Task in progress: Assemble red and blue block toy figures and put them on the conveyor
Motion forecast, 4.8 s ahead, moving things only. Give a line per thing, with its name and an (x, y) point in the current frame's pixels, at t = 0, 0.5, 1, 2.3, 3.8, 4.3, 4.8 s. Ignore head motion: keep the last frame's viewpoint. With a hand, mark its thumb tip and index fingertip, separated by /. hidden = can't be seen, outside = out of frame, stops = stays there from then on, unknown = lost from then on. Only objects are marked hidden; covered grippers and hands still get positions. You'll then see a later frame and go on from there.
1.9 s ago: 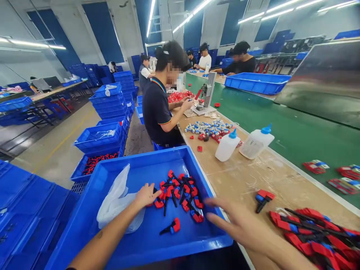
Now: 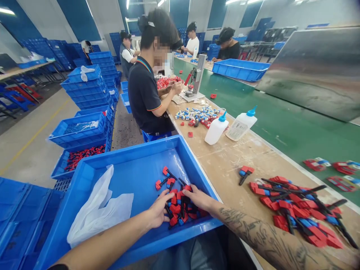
bunch of red, blue and black toy parts: (179, 205) (182, 208) (184, 201) (317, 204) hidden hidden hidden
small handful of red, blue and black toy parts: hidden hidden hidden (189, 184) (165, 179) (200, 179) (261, 180)
small handful of red, blue and black toy parts: hidden hidden hidden (200, 188) (179, 179) (333, 189) hidden
left hand: (174, 193)/(170, 190) (178, 191)/(185, 193) (181, 188)/(189, 190) (323, 216)/(330, 197) (164, 187)/(166, 180) unknown
right hand: (183, 190)/(188, 186) (182, 190)/(185, 185) (184, 188)/(187, 185) (327, 206)/(323, 191) (183, 182)/(184, 176) (316, 191)/(311, 185) outside

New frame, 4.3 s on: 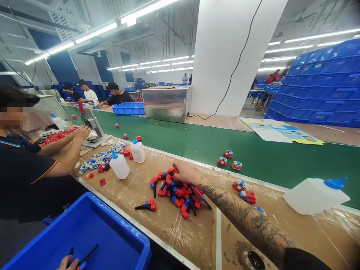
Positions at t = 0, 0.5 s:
small handful of red, blue and black toy parts: (113, 234) (146, 194)
right hand: (172, 177)/(170, 174) (221, 158)/(226, 148)

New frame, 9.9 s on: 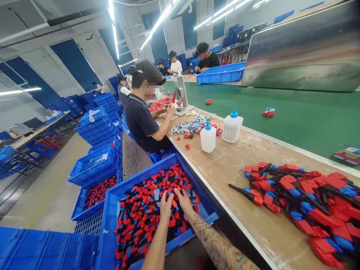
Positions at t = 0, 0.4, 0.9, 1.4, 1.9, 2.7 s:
bunch of red, blue and black toy parts: (174, 202) (168, 177) (302, 174) (358, 197) hidden hidden
red, white and blue block toy: (348, 157) (348, 157) (348, 157) (348, 157) (348, 157) outside
left hand: (172, 192)/(168, 188) (166, 173)/(161, 166) (290, 169)/(267, 153) outside/(358, 191) (335, 229)/(338, 211) (300, 221)/(291, 196)
right hand: (177, 186)/(176, 187) (173, 168)/(173, 167) (322, 164)/(310, 159) outside outside outside

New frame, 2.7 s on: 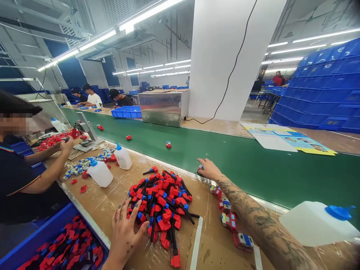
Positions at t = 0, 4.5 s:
left hand: (145, 219)/(142, 202) outside
right hand: (197, 170)/(198, 167) outside

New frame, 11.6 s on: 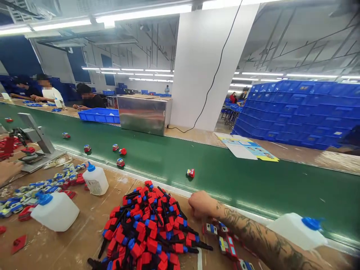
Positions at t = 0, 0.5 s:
right hand: (192, 207)/(194, 204) (190, 178)/(189, 175)

